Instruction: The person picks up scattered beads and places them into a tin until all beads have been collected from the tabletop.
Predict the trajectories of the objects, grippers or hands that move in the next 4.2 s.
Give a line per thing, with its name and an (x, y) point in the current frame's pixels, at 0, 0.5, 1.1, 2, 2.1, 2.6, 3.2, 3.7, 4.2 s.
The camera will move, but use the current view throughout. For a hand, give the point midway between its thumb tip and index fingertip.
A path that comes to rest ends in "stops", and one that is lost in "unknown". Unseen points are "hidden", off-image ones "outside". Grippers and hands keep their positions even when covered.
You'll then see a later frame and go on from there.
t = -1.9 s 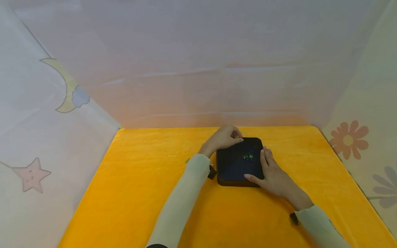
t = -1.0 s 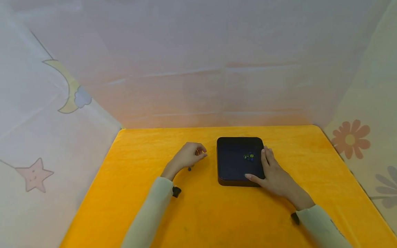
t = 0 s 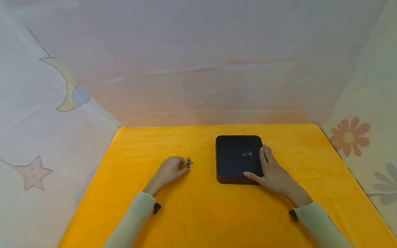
small dark blue bead: (188, 166) (188, 166) (188, 166) (188, 166) (188, 166) (189, 166) (193, 162) (199, 156) (203, 150)
left hand: (192, 169) (193, 171) (193, 170) (193, 171) (193, 171) (193, 169) (197, 165) (202, 158) (206, 152)

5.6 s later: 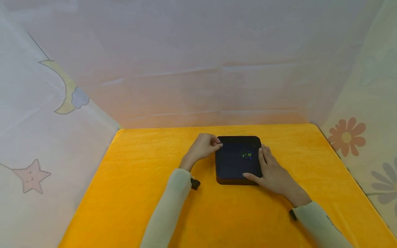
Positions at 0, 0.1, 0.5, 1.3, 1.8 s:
small dark blue bead: (221, 143) (222, 143) (226, 139) (238, 135) (243, 135)
left hand: (226, 146) (227, 146) (231, 142) (243, 138) (248, 138)

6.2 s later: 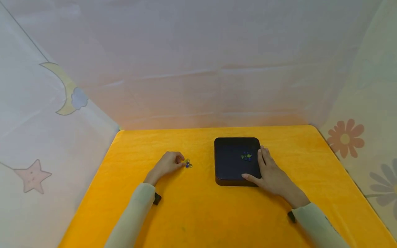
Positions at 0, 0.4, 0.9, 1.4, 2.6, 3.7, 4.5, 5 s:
small yellow-green bead: (185, 162) (185, 162) (185, 162) (185, 160) (188, 155) (208, 148) (222, 143) (230, 141)
left hand: (189, 164) (189, 164) (189, 164) (189, 162) (193, 157) (214, 150) (228, 146) (235, 142)

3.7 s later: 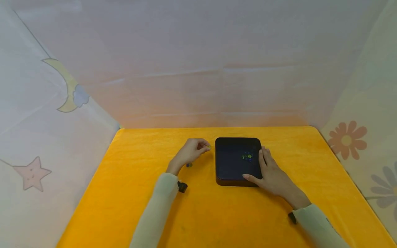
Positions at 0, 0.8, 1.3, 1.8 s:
small yellow-green bead: (209, 147) (223, 143) (231, 141) (238, 138)
left hand: (215, 149) (229, 146) (236, 142) (243, 140)

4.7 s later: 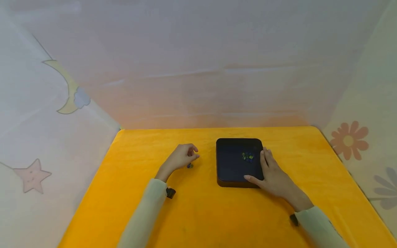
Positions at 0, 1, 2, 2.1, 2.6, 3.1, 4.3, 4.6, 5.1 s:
small blue bead: (189, 166) (189, 166) (189, 164) (189, 164) (192, 159) (203, 154) (228, 143) (233, 141) (239, 140)
left hand: (203, 156) (193, 169) (194, 167) (193, 166) (196, 161) (208, 155) (233, 145) (238, 143) (245, 142)

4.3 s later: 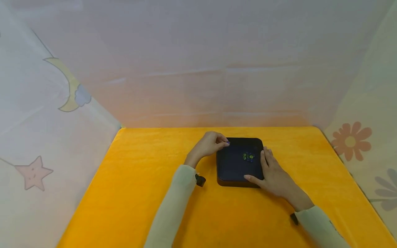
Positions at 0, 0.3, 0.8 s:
small blue bead: (228, 143) (233, 141) (240, 140)
left hand: (233, 144) (239, 143) (245, 141)

